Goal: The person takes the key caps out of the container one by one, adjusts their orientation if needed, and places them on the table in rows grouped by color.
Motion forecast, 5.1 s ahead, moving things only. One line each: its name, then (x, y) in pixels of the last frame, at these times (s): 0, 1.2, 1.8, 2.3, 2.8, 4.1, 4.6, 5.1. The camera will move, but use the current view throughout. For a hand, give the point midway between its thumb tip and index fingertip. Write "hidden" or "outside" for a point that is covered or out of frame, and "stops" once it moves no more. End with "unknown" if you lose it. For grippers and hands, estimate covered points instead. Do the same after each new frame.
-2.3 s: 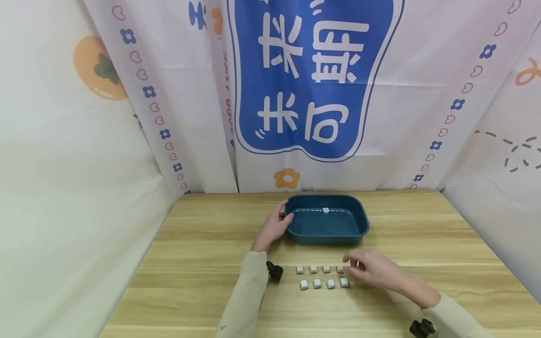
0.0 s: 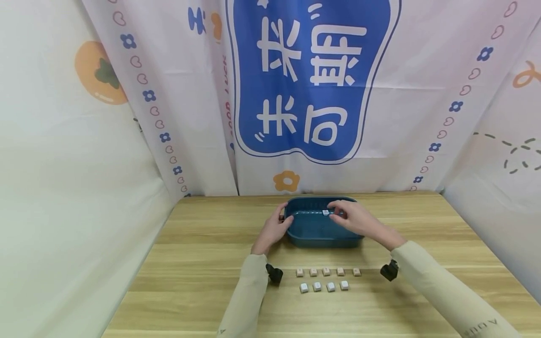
white key cap: (325, 212) (325, 212) (325, 212) (325, 212) (326, 214) (330, 212) (335, 211) (341, 217)
right hand: (321, 212) (317, 211) (316, 213) (315, 213) (316, 215) (320, 213) (324, 211) (331, 217)

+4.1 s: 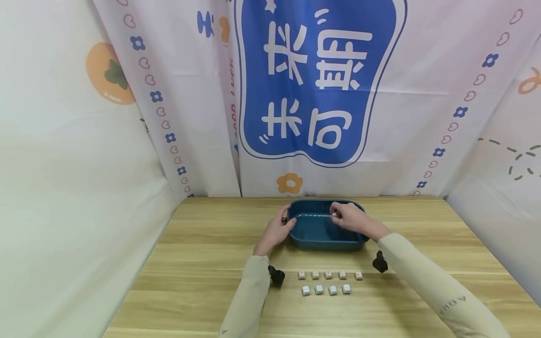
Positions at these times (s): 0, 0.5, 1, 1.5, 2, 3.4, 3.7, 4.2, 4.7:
white key cap: (334, 214) (339, 214) (345, 219) (351, 226) (355, 233) (361, 261) (361, 270) (360, 279) (360, 287)
right hand: (323, 215) (328, 214) (334, 220) (340, 227) (344, 235) (350, 263) (351, 271) (350, 282) (350, 288)

